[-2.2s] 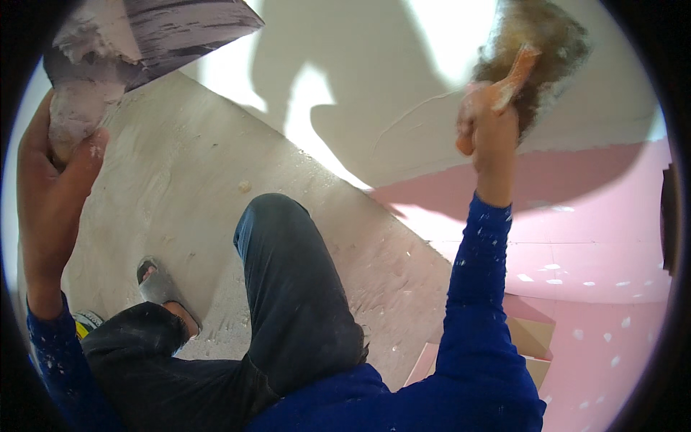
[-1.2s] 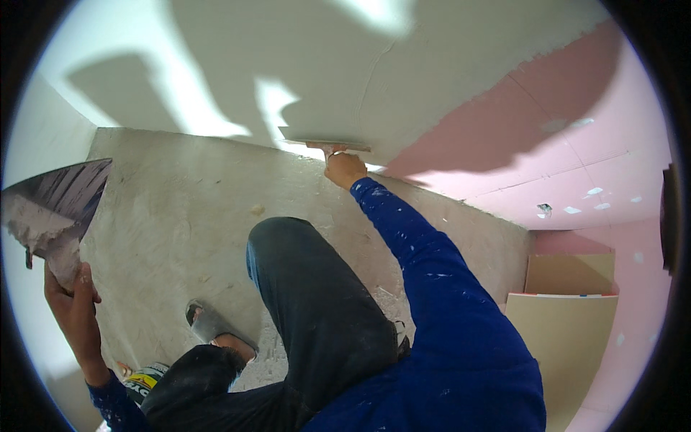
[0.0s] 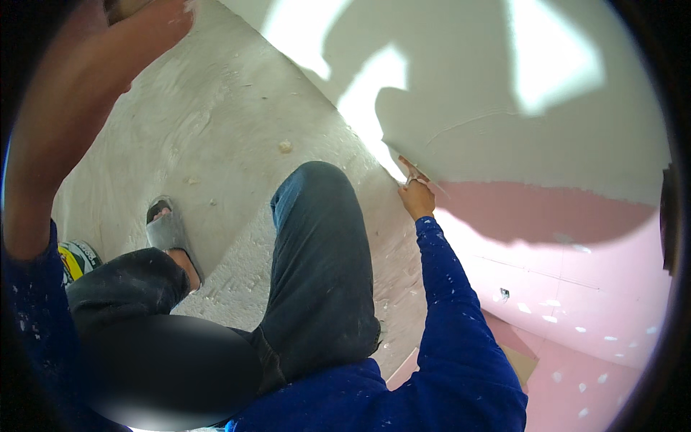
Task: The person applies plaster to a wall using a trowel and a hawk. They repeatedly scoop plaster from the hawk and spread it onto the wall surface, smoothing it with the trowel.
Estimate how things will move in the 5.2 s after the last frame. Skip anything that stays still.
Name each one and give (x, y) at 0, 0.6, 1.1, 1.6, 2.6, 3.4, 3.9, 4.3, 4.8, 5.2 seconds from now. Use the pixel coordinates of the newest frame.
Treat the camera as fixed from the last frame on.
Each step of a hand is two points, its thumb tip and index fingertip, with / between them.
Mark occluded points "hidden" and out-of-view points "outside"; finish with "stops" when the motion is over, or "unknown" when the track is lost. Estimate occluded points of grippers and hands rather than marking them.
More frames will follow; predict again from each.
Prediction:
rectangular plastering trowel with orange handle: (413, 172) (407, 155) (406, 154) (402, 138) (406, 153) (451, 125) (468, 137) (402, 161) (425, 133) (532, 81)
wide triangular putty knife: (125, 8) outside outside outside outside outside (238, 8) (244, 5) outside outside
left hand: (167, 43)/outside (185, 39)/outside (192, 39)/outside (195, 40)/outside (159, 57)/(146, 8) (159, 47)/outside (167, 54)/(154, 7) (161, 48)/(151, 1) (161, 56)/(150, 6) (198, 36)/outside
right hand: (403, 187)/(410, 189) (396, 177)/(404, 182) (396, 173)/(404, 177) (386, 160)/(397, 165) (393, 171)/(401, 177) (415, 138)/(415, 151) (436, 146)/(432, 153) (390, 187)/(397, 190) (405, 155)/(412, 161) (491, 96)/(492, 103)

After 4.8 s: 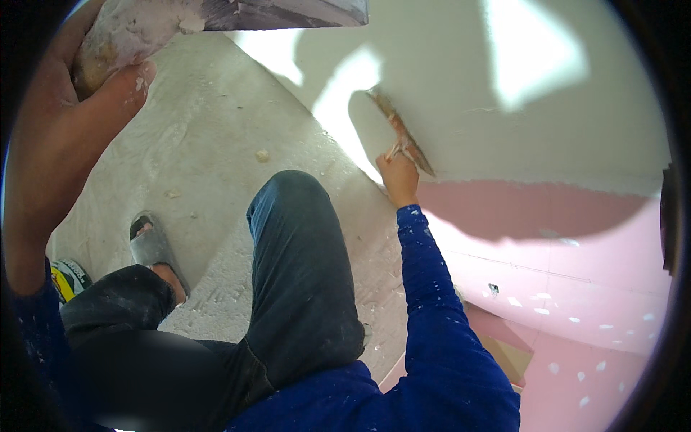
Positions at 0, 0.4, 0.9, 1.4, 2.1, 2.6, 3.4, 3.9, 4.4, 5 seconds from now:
rectangular plastering trowel with orange handle: (402, 134) (509, 76) (422, 146) (378, 164) (515, 107) (491, 179) (453, 198) (381, 171) (461, 130) (382, 174)
wide triangular putty knife: (200, 13) outside outside outside outside outside outside (155, 2) outside outside
left hand: (123, 82)/(112, 31) (155, 60)/(151, 2) (115, 76)/(110, 23) (100, 80)/(98, 38) (179, 40)/outside (154, 49)/(160, 4) (108, 80)/(108, 39) (114, 87)/(116, 43) (159, 49)/(163, 0) (112, 81)/(111, 38)
right hand: (381, 157)/(389, 163) (465, 93)/(467, 100) (398, 175)/(403, 180) (370, 186)/(375, 188) (477, 132)/(480, 142) (453, 189)/(451, 190) (419, 207)/(417, 210) (375, 192)/(381, 195) (437, 159)/(438, 165) (375, 190)/(380, 192)

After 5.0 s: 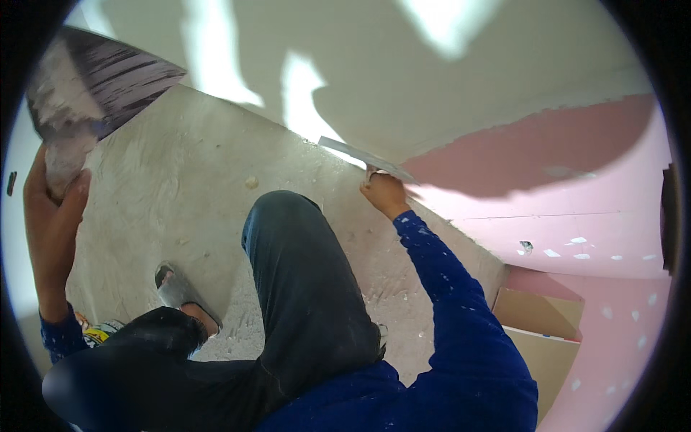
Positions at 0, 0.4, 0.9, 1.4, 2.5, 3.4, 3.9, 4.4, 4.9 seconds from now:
rectangular plastering trowel with orange handle: (367, 160) (360, 150) (372, 122) (530, 40) (415, 149) (364, 160) (393, 119) (385, 153) (369, 153)
wide triangular putty knife: (89, 92) hidden (99, 234) (161, 120) (212, 117) (206, 115) (206, 114) (213, 114) (184, 116)
left hand: (85, 176)/(73, 144) (22, 255)/(15, 224) (129, 281)/(123, 265) (176, 167)/(176, 161) (222, 151)/(220, 147) (217, 152)/(215, 148) (216, 152)/(214, 149) (224, 153)/(221, 149) (198, 155)/(195, 150)
right hand: (364, 179)/(372, 178) (358, 173)/(365, 172) (366, 149)/(374, 151) (491, 93)/(499, 112) (386, 158)/(384, 161) (360, 179)/(366, 180) (380, 147)/(389, 155) (373, 172)/(380, 174) (363, 170)/(371, 174)

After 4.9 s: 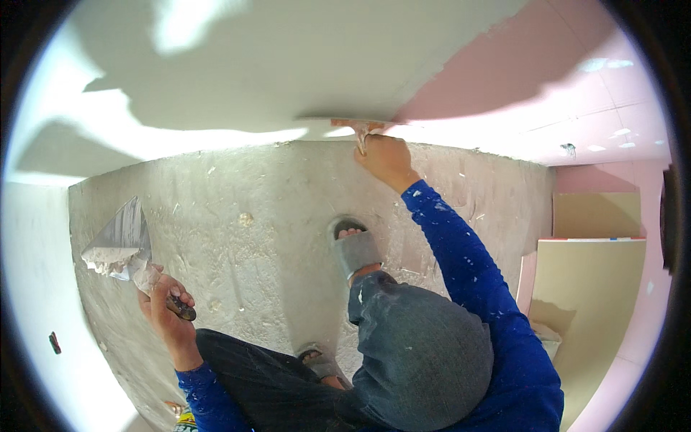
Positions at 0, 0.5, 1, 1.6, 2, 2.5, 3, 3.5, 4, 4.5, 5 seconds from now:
rectangular plastering trowel with orange handle: (356, 126) (404, 77) (359, 131) outside hidden hidden (487, 74) (407, 83) hidden (463, 81) (514, 76)
wide triangular putty knife: (123, 248) (134, 238) (130, 243) (146, 216) (158, 196) (163, 199) (163, 194) (160, 200) (162, 195) (162, 203) (150, 217)
left hand: (161, 277)/(159, 265) (171, 271)/(169, 259) (166, 273)/(166, 262) (182, 250)/(183, 243) (198, 235)/(197, 229) (199, 237)/(197, 231) (200, 232)/(199, 226) (196, 231)/(196, 227) (199, 229)/(199, 225) (196, 245)/(195, 238) (186, 255)/(185, 246)
right hand: (359, 151)/(370, 149) (393, 131)/(405, 135) (358, 154)/(370, 152) (413, 60)/(438, 75) unknown

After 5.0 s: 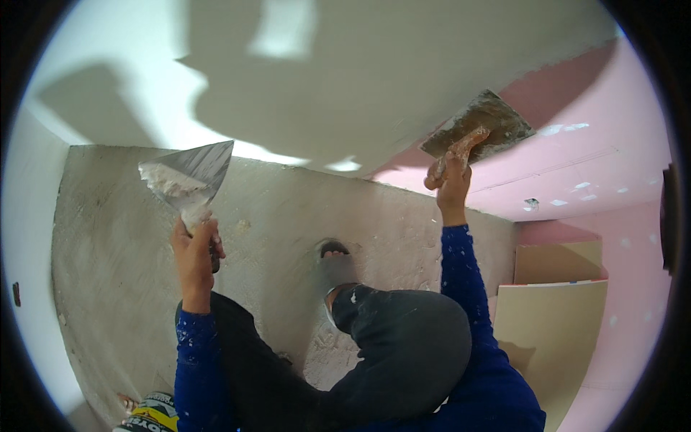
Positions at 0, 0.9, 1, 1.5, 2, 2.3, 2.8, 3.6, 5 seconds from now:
rectangular plastering trowel with orange handle: (475, 133) (393, 112) (411, 90) hidden (403, 92) (337, 93) (270, 61) (243, 72) (306, 109)
wide triangular putty knife: (189, 179) (180, 176) (189, 173) (214, 160) (302, 247) (341, 269) (126, 181) (208, 167) (128, 184)
left hand: (212, 219)/(209, 215) (205, 216)/(202, 214) (214, 212)/(211, 208) (233, 204)/(231, 199) (276, 295)/(289, 270) (304, 318)/(316, 288) (145, 217)/(157, 210) (222, 229)/(201, 210) (155, 210)/(152, 209)
right hand: (442, 158)/(437, 165) (387, 151)/(397, 156) (406, 133)/(416, 141) (569, 56)/(561, 72) (458, 91)/(421, 143) (384, 102)/(376, 163) (334, 126)/(334, 156) (255, 181)/(284, 200) (310, 148)/(327, 150)

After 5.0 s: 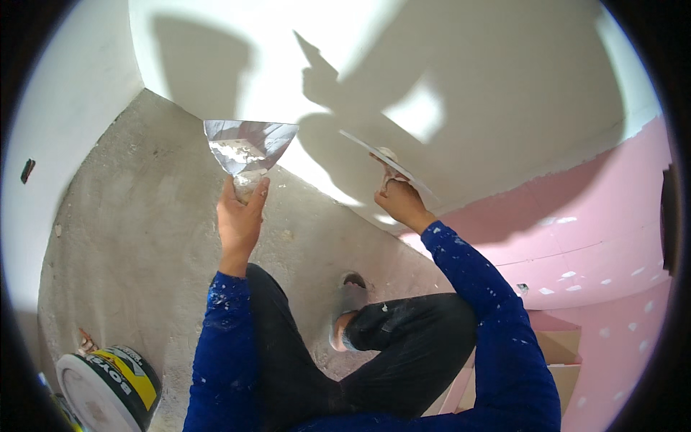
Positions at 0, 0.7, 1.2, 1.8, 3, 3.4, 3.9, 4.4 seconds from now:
rectangular plastering trowel with orange handle: (387, 162) (413, 120) (443, 126) (387, 153) (394, 171) (486, 103) (390, 173) (407, 135)
wide triangular putty knife: (248, 149) (252, 150) (249, 148) (228, 153) (231, 159) (240, 156) (231, 161) (246, 159)
left hand: (267, 180)/(254, 179) (270, 182)/(258, 181) (268, 181)/(255, 181) (252, 181)/(241, 185) (248, 186)/(237, 190) (257, 188)/(246, 189) (247, 194)/(237, 195) (260, 190)/(250, 193)
right hand: (380, 192)/(390, 198) (393, 152)/(401, 156) (423, 161)/(433, 172) (377, 182)/(385, 187) (387, 197)/(393, 201) (444, 135)/(451, 143) (381, 202)/(390, 207) (389, 169)/(396, 174)

